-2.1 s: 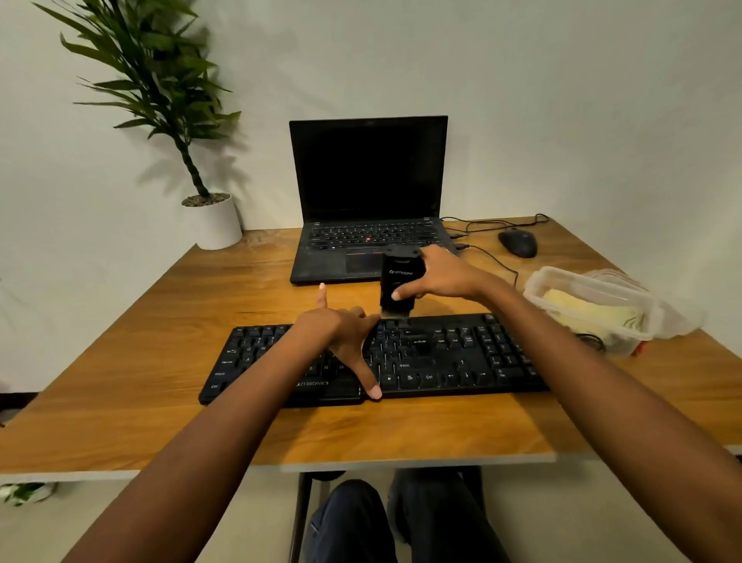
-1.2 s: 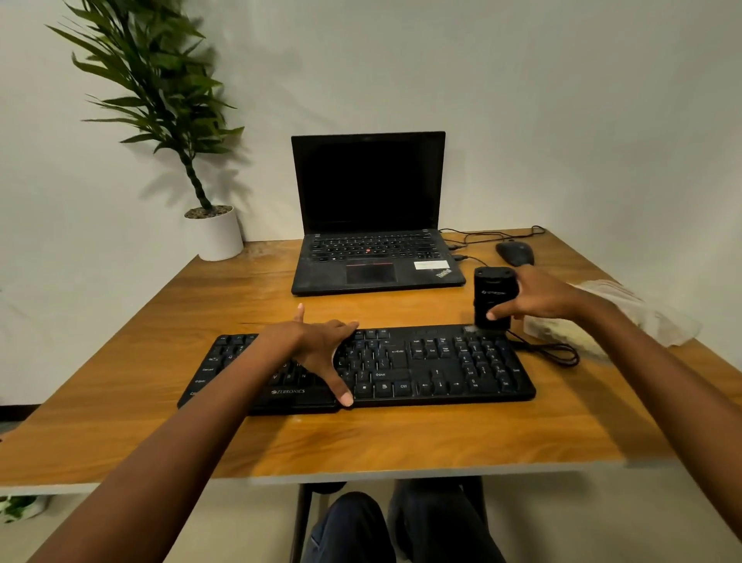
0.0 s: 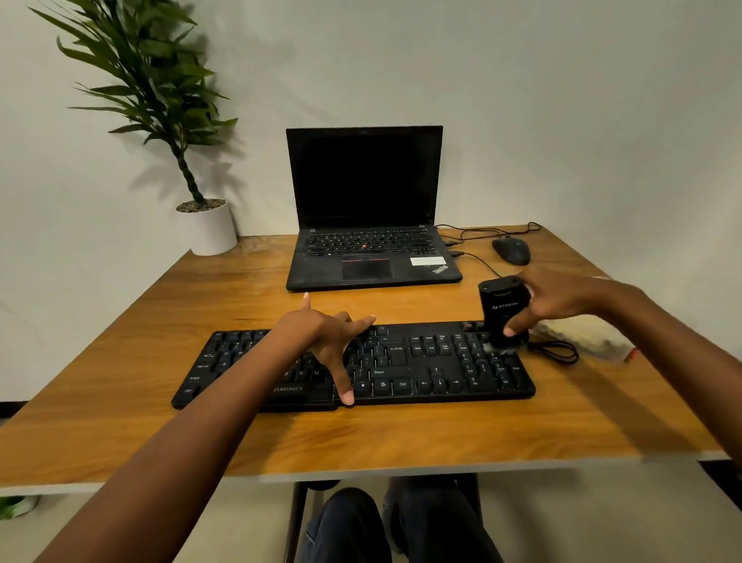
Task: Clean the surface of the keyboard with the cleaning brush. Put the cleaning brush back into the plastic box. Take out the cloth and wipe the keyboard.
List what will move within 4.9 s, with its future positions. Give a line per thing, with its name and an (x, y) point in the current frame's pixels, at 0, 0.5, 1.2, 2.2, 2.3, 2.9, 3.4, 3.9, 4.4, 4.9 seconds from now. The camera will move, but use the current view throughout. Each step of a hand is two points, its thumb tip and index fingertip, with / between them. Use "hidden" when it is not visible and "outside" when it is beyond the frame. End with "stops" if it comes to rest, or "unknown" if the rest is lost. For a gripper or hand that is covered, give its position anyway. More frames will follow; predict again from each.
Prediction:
black cleaning brush: (506, 313) (513, 325) (513, 325) (681, 374) (692, 382) (654, 390) (645, 397) (631, 397) stops
pale yellow cloth: (586, 333) (586, 333) (586, 333) (586, 333) (586, 333) (586, 333) (586, 333) (612, 320) (614, 253) (470, 290)
left hand: (354, 395)/(372, 307) (356, 392)/(372, 308) (355, 393)/(371, 308) (458, 366)/(462, 299) (541, 376)/(539, 312) (610, 399)/(615, 356) (616, 338)/(609, 323) (619, 326)/(599, 316) (587, 216)/(593, 225) (465, 233)/(470, 245)
right hand: (505, 337)/(498, 309) (511, 345)/(506, 313) (510, 350)/(498, 319) (652, 377)/(636, 338) (670, 378)/(640, 349) (643, 392)/(655, 361) (642, 375)/(646, 361) (672, 356)/(668, 353) (690, 312)/(685, 306) (470, 260)/(481, 240)

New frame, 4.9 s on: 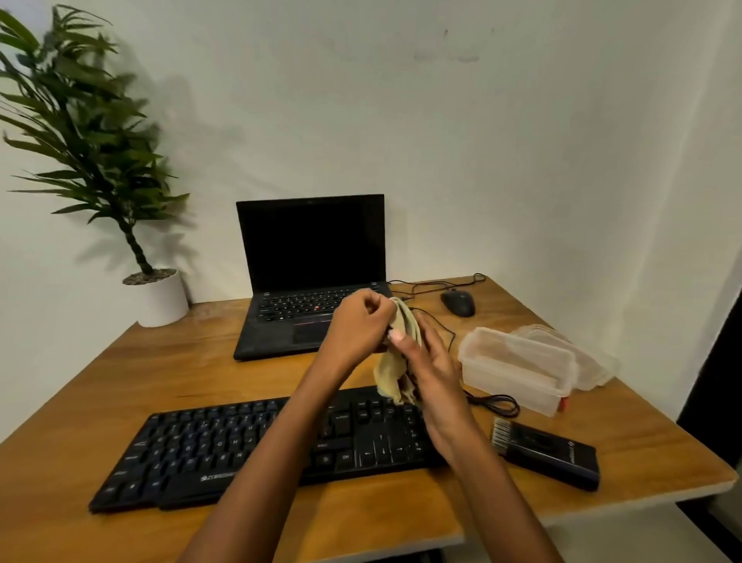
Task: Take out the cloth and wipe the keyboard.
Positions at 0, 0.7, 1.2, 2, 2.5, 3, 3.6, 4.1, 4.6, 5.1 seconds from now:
pale yellow cloth: (397, 354) (373, 386) (379, 362) (388, 366) (347, 355) (447, 343) (411, 383) (415, 449) (420, 386) (345, 421)
left hand: (389, 299)/(393, 310) (371, 336)/(368, 330) (329, 328)/(346, 349) (370, 369)/(369, 352) (346, 334)/(352, 342) (367, 323)/(370, 305) (350, 477)/(352, 369) (352, 476)/(350, 366) (300, 492)/(304, 369) (297, 488)/(295, 367)
right hand: (385, 329)/(405, 305) (368, 343)/(366, 336) (382, 311)/(376, 317) (375, 289)/(383, 310) (344, 377)/(343, 342) (450, 329)/(444, 327) (413, 386)/(400, 360) (416, 458)/(393, 425) (408, 373)/(408, 368) (319, 464)/(314, 433)

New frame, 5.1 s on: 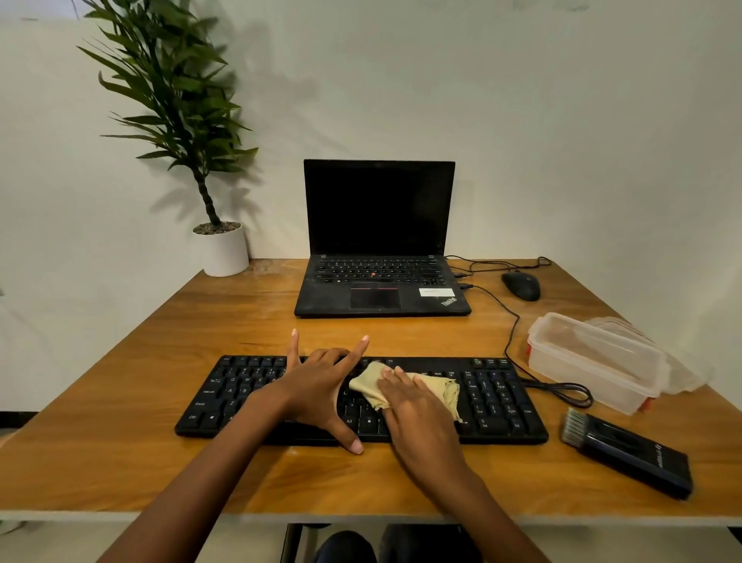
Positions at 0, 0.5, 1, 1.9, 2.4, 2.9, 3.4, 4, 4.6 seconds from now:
pale yellow cloth: (406, 389) (422, 436) (484, 313) (374, 416) (426, 323) (320, 392) (416, 328) (301, 372) (343, 386)
left hand: (364, 445)/(363, 329) (360, 439)/(362, 329) (364, 433)/(362, 325) (364, 438)/(348, 322) (272, 444)/(253, 340) (277, 441)/(257, 335) (254, 432)/(208, 334) (235, 428)/(175, 343) (236, 428)/(170, 344)
right hand: (380, 426)/(375, 396) (431, 452)/(390, 432) (489, 312)/(482, 309) (369, 435)/(349, 417) (422, 320)/(422, 320) (287, 395)/(283, 360) (417, 303)/(406, 297) (266, 371)/(268, 347) (352, 369)/(333, 375)

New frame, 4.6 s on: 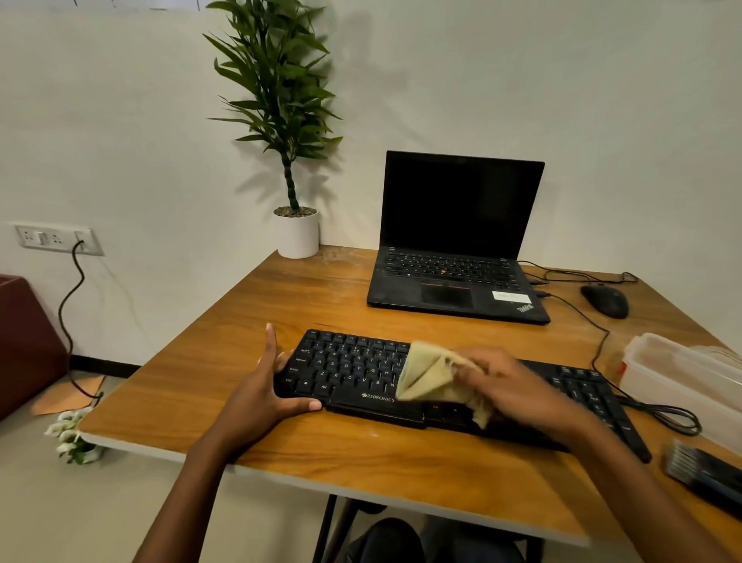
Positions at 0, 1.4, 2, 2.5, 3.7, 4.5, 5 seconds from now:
pale yellow cloth: (438, 380) (340, 392) (391, 335) (323, 346) (499, 362) (548, 368) (550, 369)
left hand: (325, 404)/(267, 317) (320, 401)/(253, 310) (324, 403)/(255, 314) (319, 402)/(253, 314) (483, 418)/(476, 320) stops
right hand: (448, 364)/(429, 367) (336, 409)/(306, 393) (390, 327)/(383, 327) (312, 359)/(293, 344) (502, 361)/(484, 355) (550, 362)/(528, 359) (553, 364)/(530, 361)

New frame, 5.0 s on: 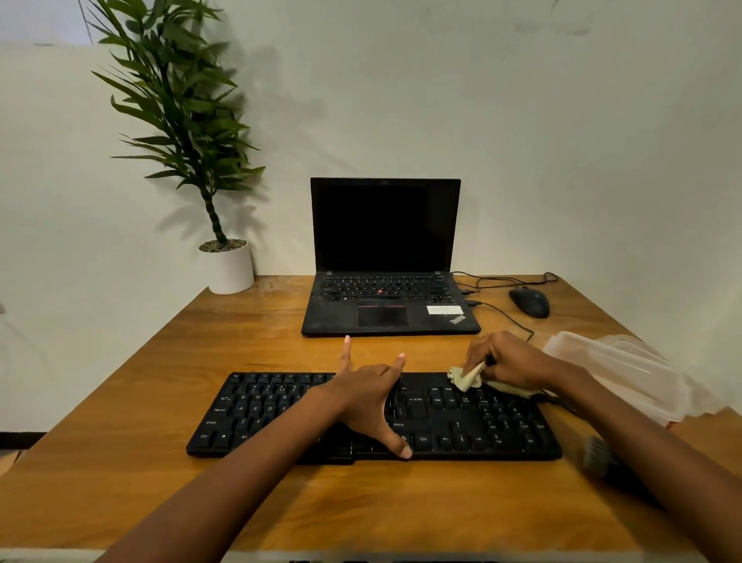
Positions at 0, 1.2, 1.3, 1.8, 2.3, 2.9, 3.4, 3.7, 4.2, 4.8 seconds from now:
pale yellow cloth: (478, 380) (446, 382) (429, 381) (431, 382) (466, 421) (451, 430) (462, 410) (481, 429) (466, 415) (472, 424)
left hand: (412, 442)/(407, 344) (411, 442)/(406, 345) (411, 441)/(405, 345) (411, 443)/(405, 348) (412, 450)/(425, 349) (414, 454)/(429, 348) (412, 452)/(430, 349) (413, 452)/(432, 349) (412, 451)/(427, 352) (411, 451)/(420, 353)
right hand: (480, 375)/(459, 374) (441, 373)/(424, 370) (427, 372)/(410, 371) (429, 374)/(410, 372) (457, 407)/(436, 397) (449, 408)/(423, 407) (465, 397)/(440, 389) (480, 414)/(463, 401) (467, 406)/(456, 388) (467, 404)/(463, 397)

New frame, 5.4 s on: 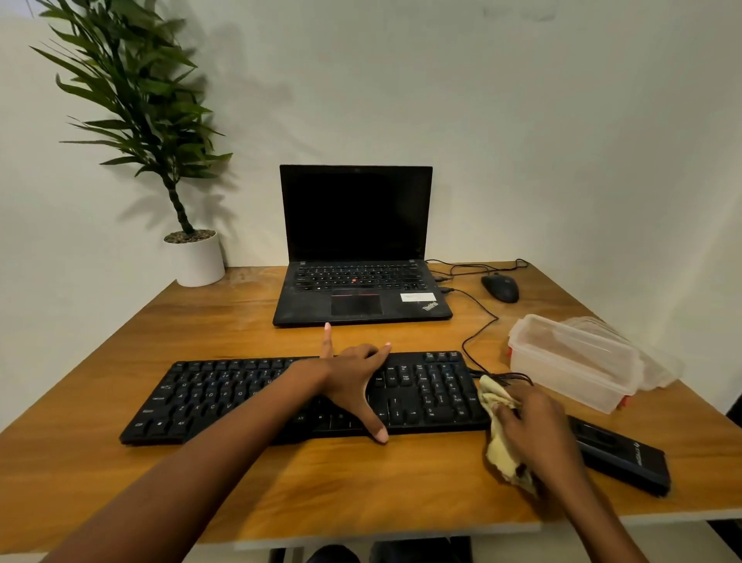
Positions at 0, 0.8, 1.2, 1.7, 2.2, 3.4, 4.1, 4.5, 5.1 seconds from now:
pale yellow cloth: (502, 432) (477, 391) (489, 435) (478, 404) (407, 456) (488, 444) (455, 440) (297, 457) (296, 452)
left hand: (387, 426)/(388, 333) (390, 426)/(396, 329) (391, 425)/(392, 328) (390, 425)/(391, 328) (389, 425)/(393, 330) (347, 427)/(363, 326) (310, 420)/(333, 326) (309, 418)/(342, 331) (298, 419)/(337, 334)
right hand: (495, 401)/(496, 383) (479, 365)/(475, 354) (486, 401)/(479, 377) (479, 380)/(471, 360) (403, 431)/(399, 400) (476, 471)/(473, 446) (442, 457)/(446, 441) (302, 457)/(307, 454) (305, 463)/(304, 450)

